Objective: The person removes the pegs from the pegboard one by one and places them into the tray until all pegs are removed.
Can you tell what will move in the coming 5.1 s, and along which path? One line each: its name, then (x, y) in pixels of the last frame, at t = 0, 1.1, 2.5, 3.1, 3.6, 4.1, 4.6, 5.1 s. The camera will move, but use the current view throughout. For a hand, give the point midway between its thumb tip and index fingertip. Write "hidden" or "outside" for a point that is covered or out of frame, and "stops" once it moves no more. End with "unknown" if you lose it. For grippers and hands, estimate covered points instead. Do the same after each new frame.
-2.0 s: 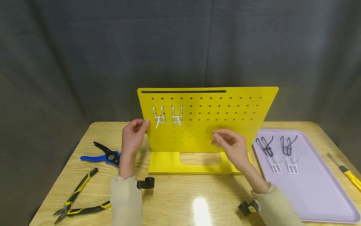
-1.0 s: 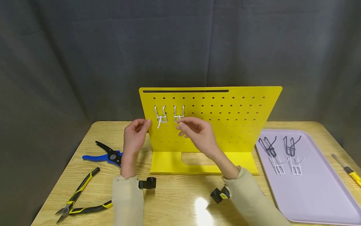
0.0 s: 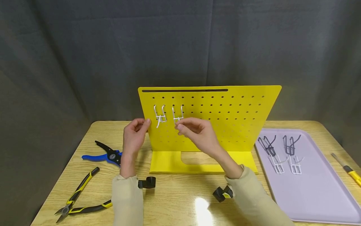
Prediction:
white wire peg hook: (178, 117) (197, 133) (276, 138) (312, 155) (312, 171) stops
right hand: (179, 126) (201, 136) (277, 139) (313, 152) (313, 164) (313, 163) (312, 160) (291, 150)

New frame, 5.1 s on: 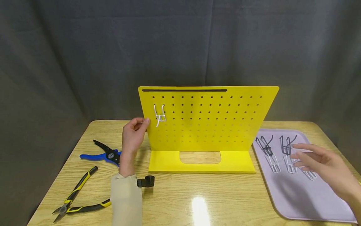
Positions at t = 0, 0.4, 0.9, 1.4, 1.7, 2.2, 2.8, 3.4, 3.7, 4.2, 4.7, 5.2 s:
white wire peg hook: (160, 116) (160, 116) (160, 116) (160, 116) (160, 116) (160, 116) (159, 115) (155, 116) (157, 120) (181, 130) (207, 138) (241, 149)
right hand: (288, 150) (253, 150) (220, 145) (191, 140) (178, 138) (161, 127) (157, 125) (157, 125) (161, 127) (185, 134) (211, 140) (245, 148)

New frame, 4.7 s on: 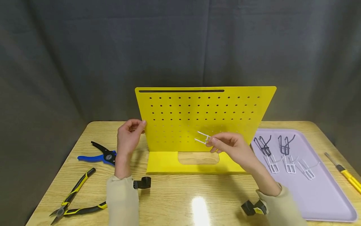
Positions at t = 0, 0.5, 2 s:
white wire peg hook: (205, 139) (239, 149) (284, 185)
right hand: (209, 141) (243, 148) (286, 177)

